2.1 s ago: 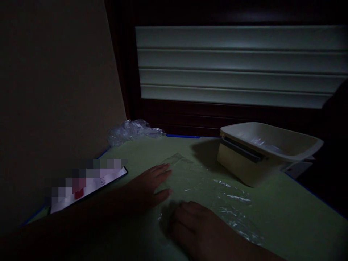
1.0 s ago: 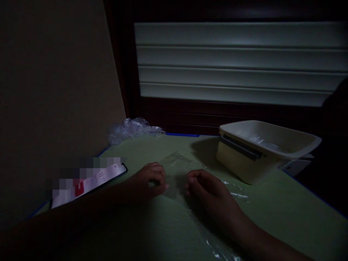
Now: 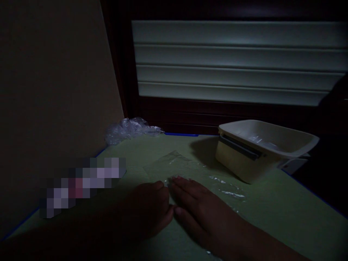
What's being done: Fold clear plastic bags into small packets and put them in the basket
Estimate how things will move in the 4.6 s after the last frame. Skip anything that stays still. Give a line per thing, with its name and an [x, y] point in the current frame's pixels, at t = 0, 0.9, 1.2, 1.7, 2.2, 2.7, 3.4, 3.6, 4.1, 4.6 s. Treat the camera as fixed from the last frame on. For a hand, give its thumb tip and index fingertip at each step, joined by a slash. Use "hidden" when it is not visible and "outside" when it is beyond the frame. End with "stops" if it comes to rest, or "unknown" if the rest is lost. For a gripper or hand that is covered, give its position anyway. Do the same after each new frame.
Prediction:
left hand: [172, 206]/[166, 207] [175, 203]/[173, 203] [174, 202]/[176, 199] [176, 208]/[175, 210] [175, 221]/[188, 207] [178, 210]/[177, 217] [179, 209]/[179, 212] [177, 209]/[180, 208] [180, 217]/[178, 214] [179, 214]/[177, 214]
right hand: [178, 212]/[168, 189] [191, 204]/[184, 187] [198, 194]/[189, 190] [205, 242]/[203, 240] [204, 229]/[202, 231] [211, 231]/[194, 212] [196, 208]/[188, 197] [197, 204]/[190, 180] [205, 191]/[194, 178] [190, 226]/[181, 193]

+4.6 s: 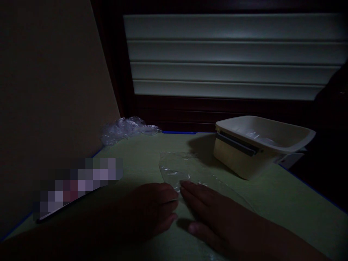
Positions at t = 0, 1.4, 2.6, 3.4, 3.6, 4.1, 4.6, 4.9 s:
clear plastic bag: [193, 197] [193, 199] [187, 201] [186, 203] [186, 203] [187, 204] [189, 200] [190, 200]
right hand: [187, 225]/[179, 192] [200, 229]/[196, 237] [201, 237]/[184, 216] [196, 221]/[192, 228] [197, 223]/[189, 231] [195, 218]/[190, 224] [189, 208]/[191, 219] [192, 205]/[191, 201]

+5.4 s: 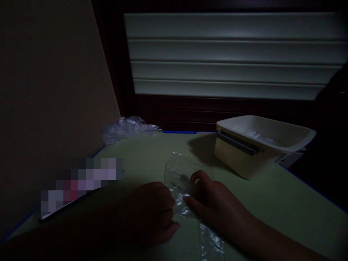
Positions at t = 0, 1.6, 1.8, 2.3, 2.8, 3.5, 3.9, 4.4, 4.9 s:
clear plastic bag: [191, 199] [192, 200] [189, 202] [189, 202] [186, 201] [183, 199] [182, 199] [183, 197] [183, 194]
left hand: [177, 226]/[165, 221] [176, 214]/[172, 212] [177, 218]/[177, 215] [180, 233]/[176, 224] [181, 231]/[175, 224] [183, 232]/[182, 215] [180, 228]/[174, 230] [179, 249]/[165, 230] [174, 257]/[168, 229]

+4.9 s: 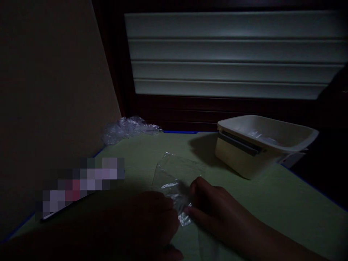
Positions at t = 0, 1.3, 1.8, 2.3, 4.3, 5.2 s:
clear plastic bag: [184, 194] [186, 193] [182, 187] [185, 191] [193, 194] [194, 198]
left hand: [176, 258]/[170, 229] [176, 207]/[179, 205] [186, 236]/[188, 227] [185, 241]/[182, 229] [169, 187]/[173, 189] [162, 176]/[166, 165]
right hand: [191, 211]/[193, 205] [225, 207]/[213, 205] [209, 202]/[207, 207] [199, 197]/[200, 199] [208, 178]/[202, 179] [204, 165]/[202, 169]

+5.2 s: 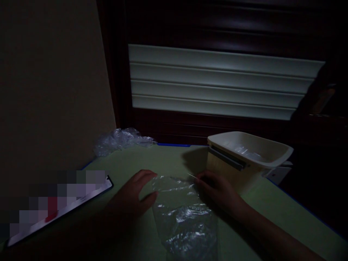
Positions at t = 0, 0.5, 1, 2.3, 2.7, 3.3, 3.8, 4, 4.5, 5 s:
clear plastic bag: [186, 216] [185, 216] [185, 215] [186, 226] [187, 225] [189, 222] [189, 223] [188, 220] [184, 216] [180, 216]
left hand: [154, 191]/[158, 179] [154, 189]/[155, 189] [153, 192]/[154, 193] [147, 201]/[157, 203] [149, 204]/[156, 203] [150, 204]/[157, 203] [149, 200]/[158, 201] [157, 199]/[162, 189] [155, 199]/[152, 200] [154, 192]/[152, 194]
right hand: [196, 179]/[195, 184] [198, 178]/[197, 171] [196, 184]/[192, 171] [192, 197]/[176, 188] [169, 205]/[158, 197] [209, 198]/[194, 193] [204, 191]/[198, 191] [204, 189]/[203, 193] [197, 185]/[195, 181] [195, 201]/[189, 186]

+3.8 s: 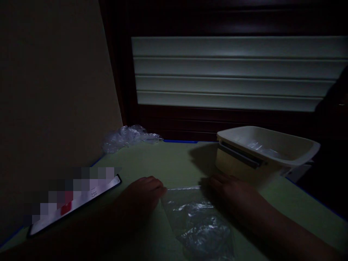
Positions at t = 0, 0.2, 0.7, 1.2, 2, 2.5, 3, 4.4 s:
clear plastic bag: [197, 221] [196, 218] [192, 214] [187, 214] [192, 218] [196, 223] [195, 217] [199, 216]
left hand: [156, 197]/[165, 198] [164, 196]/[168, 186] [162, 197]/[159, 197] [161, 189]/[159, 191] [162, 198]/[163, 201] [161, 204]/[163, 214] [159, 210]/[172, 204] [167, 214]/[171, 213]
right hand: [213, 189]/[206, 188] [213, 187]/[212, 191] [205, 183]/[203, 178] [203, 200]/[197, 184] [212, 198]/[209, 200] [220, 202]/[216, 213] [229, 199]/[220, 206] [215, 196]/[213, 199]

